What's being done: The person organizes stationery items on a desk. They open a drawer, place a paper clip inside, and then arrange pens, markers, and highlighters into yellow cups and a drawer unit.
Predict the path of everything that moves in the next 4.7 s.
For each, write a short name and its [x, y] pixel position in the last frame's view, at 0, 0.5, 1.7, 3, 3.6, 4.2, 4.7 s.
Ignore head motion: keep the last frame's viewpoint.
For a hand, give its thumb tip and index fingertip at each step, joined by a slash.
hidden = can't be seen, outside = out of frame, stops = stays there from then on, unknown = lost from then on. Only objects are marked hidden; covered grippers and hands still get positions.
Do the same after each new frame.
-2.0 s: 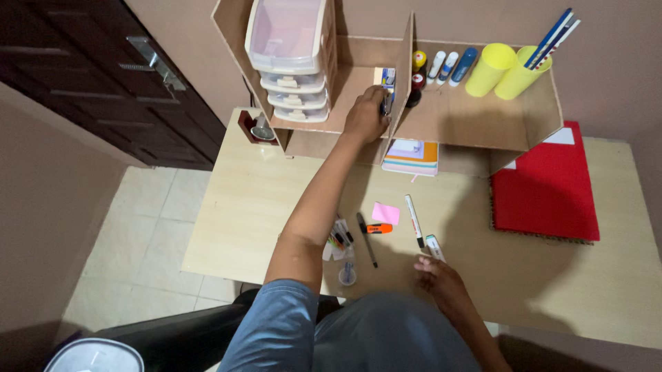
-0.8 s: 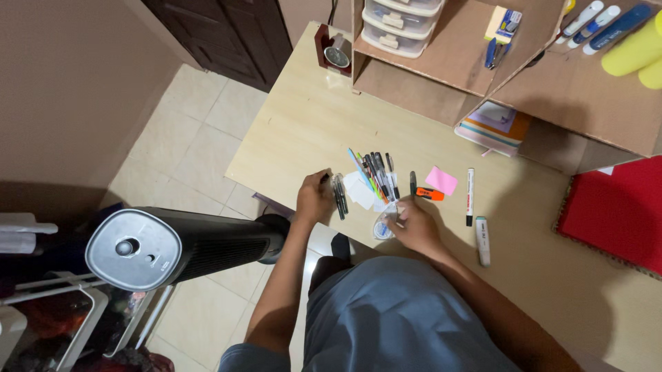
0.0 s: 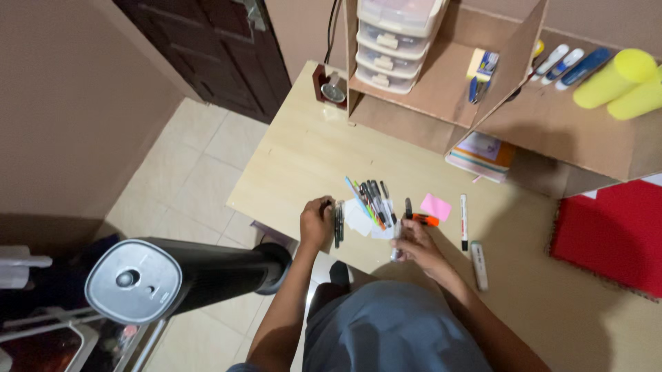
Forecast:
clear correction tape dispenser: [397, 246] [427, 216] [417, 193] [373, 65] hidden hidden hidden
small clear plastic drawer: [387, 60] [387, 60] [379, 61] [374, 70] [385, 54] [387, 59] [387, 59]
left hand: [328, 207]/[328, 197] [337, 199]/[332, 189] [381, 73]/[362, 67] [367, 91]/[346, 81] [381, 54]/[366, 46] [360, 86]/[354, 78] [323, 177]/[321, 172]
right hand: [395, 242]/[398, 225] [442, 212]/[425, 202] [422, 196]/[417, 186] [391, 100]/[403, 100] [424, 224]/[429, 220] [421, 230]/[426, 224] [434, 235]/[434, 230]

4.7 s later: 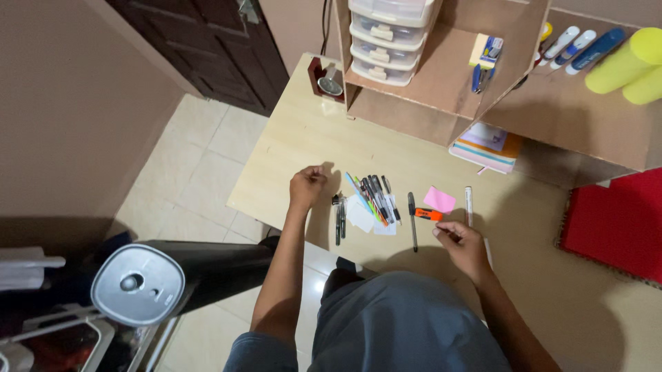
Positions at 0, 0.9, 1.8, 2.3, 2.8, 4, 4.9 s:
black binder clip: [336, 198] [361, 202] [437, 245] stops
orange and black mini stapler: [428, 214] [428, 214] [428, 214] [432, 216] [433, 215] [462, 198] [453, 195]
left hand: [323, 177]/[322, 171] [359, 203]/[362, 198] [380, 216]/[389, 206] [394, 213]/[398, 209] [398, 222]/[402, 205] [455, 208]/[458, 204] [447, 208]/[448, 198]
right hand: [437, 233]/[438, 228] [427, 235]/[423, 219] [443, 247]/[442, 244] [436, 233]/[441, 220] [437, 222]/[439, 213] [476, 203]/[474, 190] [458, 202]/[457, 182]

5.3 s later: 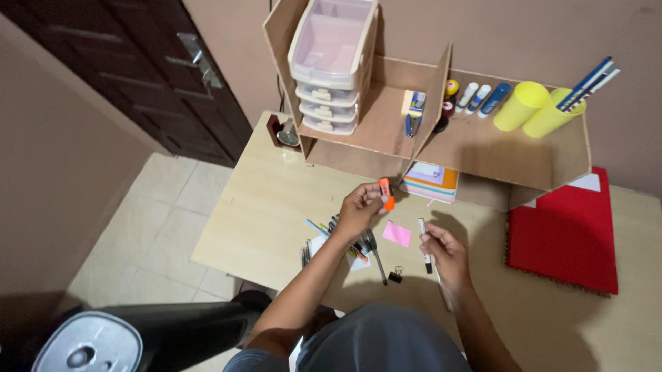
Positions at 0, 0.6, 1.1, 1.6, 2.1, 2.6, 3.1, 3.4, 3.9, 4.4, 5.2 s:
orange and black mini stapler: [387, 194] [401, 140] [395, 126] [393, 124] [398, 125] stops
pink sticky note: [397, 234] [397, 234] [397, 234] [397, 234] [397, 234] [397, 234] [397, 234] [392, 234] [397, 233] [392, 249] [389, 256]
left hand: [382, 199]/[383, 188] [399, 141]/[395, 133] [395, 125]/[390, 122] [389, 120]/[387, 119] [390, 124]/[391, 119] [381, 178]/[382, 165] [329, 232]/[329, 220] [323, 255]/[321, 245] [316, 260]/[310, 247] [344, 247]/[345, 241] [362, 264]/[361, 258]
right hand: [426, 238]/[426, 227] [444, 269]/[445, 261] [446, 280]/[447, 273] [445, 281]/[443, 275] [442, 284]/[440, 276] [438, 280]/[433, 274] [417, 256]/[420, 243] [394, 244]/[393, 223] [397, 233]/[394, 232] [401, 235]/[385, 235] [388, 243]/[384, 240]

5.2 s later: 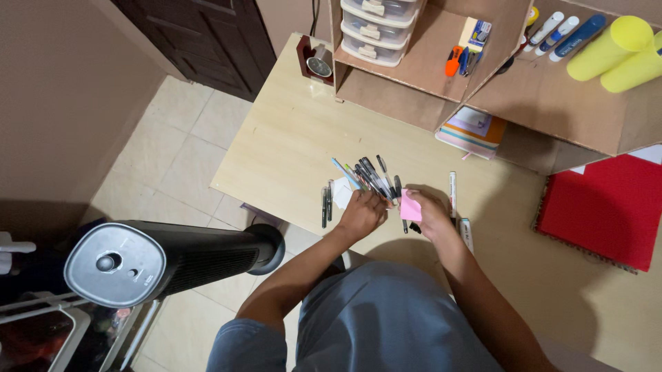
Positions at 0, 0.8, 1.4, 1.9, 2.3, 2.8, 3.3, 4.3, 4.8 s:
pink sticky note: [411, 207] [416, 199] [405, 201] [397, 210] [400, 188] [397, 190] [375, 211] [313, 217] [293, 219]
white paper slip with writing: [385, 205] [400, 198] [385, 199] [374, 192] [379, 192] [372, 206] [360, 206] [321, 221] [302, 218]
left hand: [383, 211]/[383, 205] [401, 222]/[398, 219] [375, 194]/[377, 191] [378, 210]/[372, 210] [376, 214]/[370, 195] [353, 195]/[353, 192] [357, 208]/[357, 208] [304, 210]/[303, 202] [284, 209]/[284, 202]
right hand: [411, 194]/[406, 190] [420, 191]/[409, 188] [400, 196]/[396, 187] [395, 194]/[388, 190] [394, 192]/[389, 181] [397, 187]/[391, 180] [375, 204]/[376, 199] [342, 208]/[342, 192] [333, 202]/[340, 189]

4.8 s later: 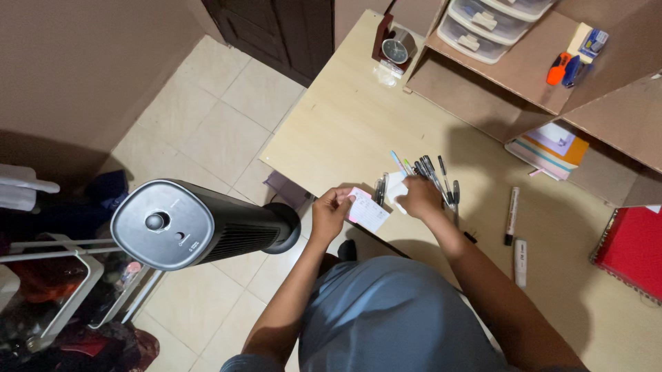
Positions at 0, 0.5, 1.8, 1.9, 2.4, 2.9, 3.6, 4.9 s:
pink sticky note: [352, 210] [367, 215] [396, 207] [415, 195] [453, 189] [476, 183] [494, 195] [493, 213]
white paper slip with writing: [368, 211] [381, 223] [412, 216] [418, 214] [453, 210] [476, 202] [511, 208] [511, 211]
small white note pad: [396, 190] [394, 186] [422, 189] [429, 189] [474, 186] hidden hidden hidden
left hand: [352, 198]/[352, 191] [366, 207]/[368, 201] [397, 200]/[398, 198] [407, 195]/[410, 192] [448, 190]/[448, 179] [469, 182]/[470, 173] [494, 209]/[503, 177] [498, 202]/[504, 185]
right hand: [397, 199]/[404, 187] [395, 189]/[407, 178] [411, 197]/[411, 188] [416, 199]/[416, 189] [463, 195]/[455, 186] [480, 198]/[480, 191] [518, 197]/[517, 185] [522, 203]/[525, 186]

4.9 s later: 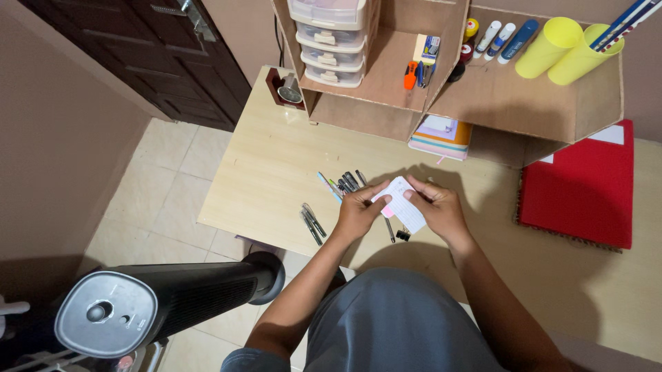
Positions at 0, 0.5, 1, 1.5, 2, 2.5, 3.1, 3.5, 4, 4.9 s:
black binder clip: [402, 236] [402, 236] [402, 236] [404, 235] [403, 236] [417, 206] [408, 193] [402, 202] [414, 206] [401, 217]
pink sticky note: [388, 210] [385, 208] [383, 213] [369, 216] [361, 210] [365, 212] [372, 221] [384, 228] [373, 225] [375, 230]
white paper slip with writing: [402, 204] [399, 203] [397, 207] [386, 207] [379, 200] [385, 203] [393, 216] [402, 228] [392, 223] [394, 230]
left hand: [388, 199]/[389, 182] [384, 196]/[385, 183] [384, 196]/[384, 183] [368, 198]/[371, 189] [359, 192]/[361, 183] [365, 193]/[368, 183] [378, 204]/[382, 199] [388, 215]/[394, 208] [380, 210]/[386, 203] [388, 216]/[395, 208]
right hand: [408, 194]/[407, 178] [402, 193]/[401, 180] [402, 196]/[399, 184] [405, 236]/[410, 217] [405, 239]/[406, 229] [426, 214]/[426, 205] [414, 202]/[416, 181] [409, 211]/[403, 191] [419, 214]/[421, 203] [409, 221]/[412, 213]

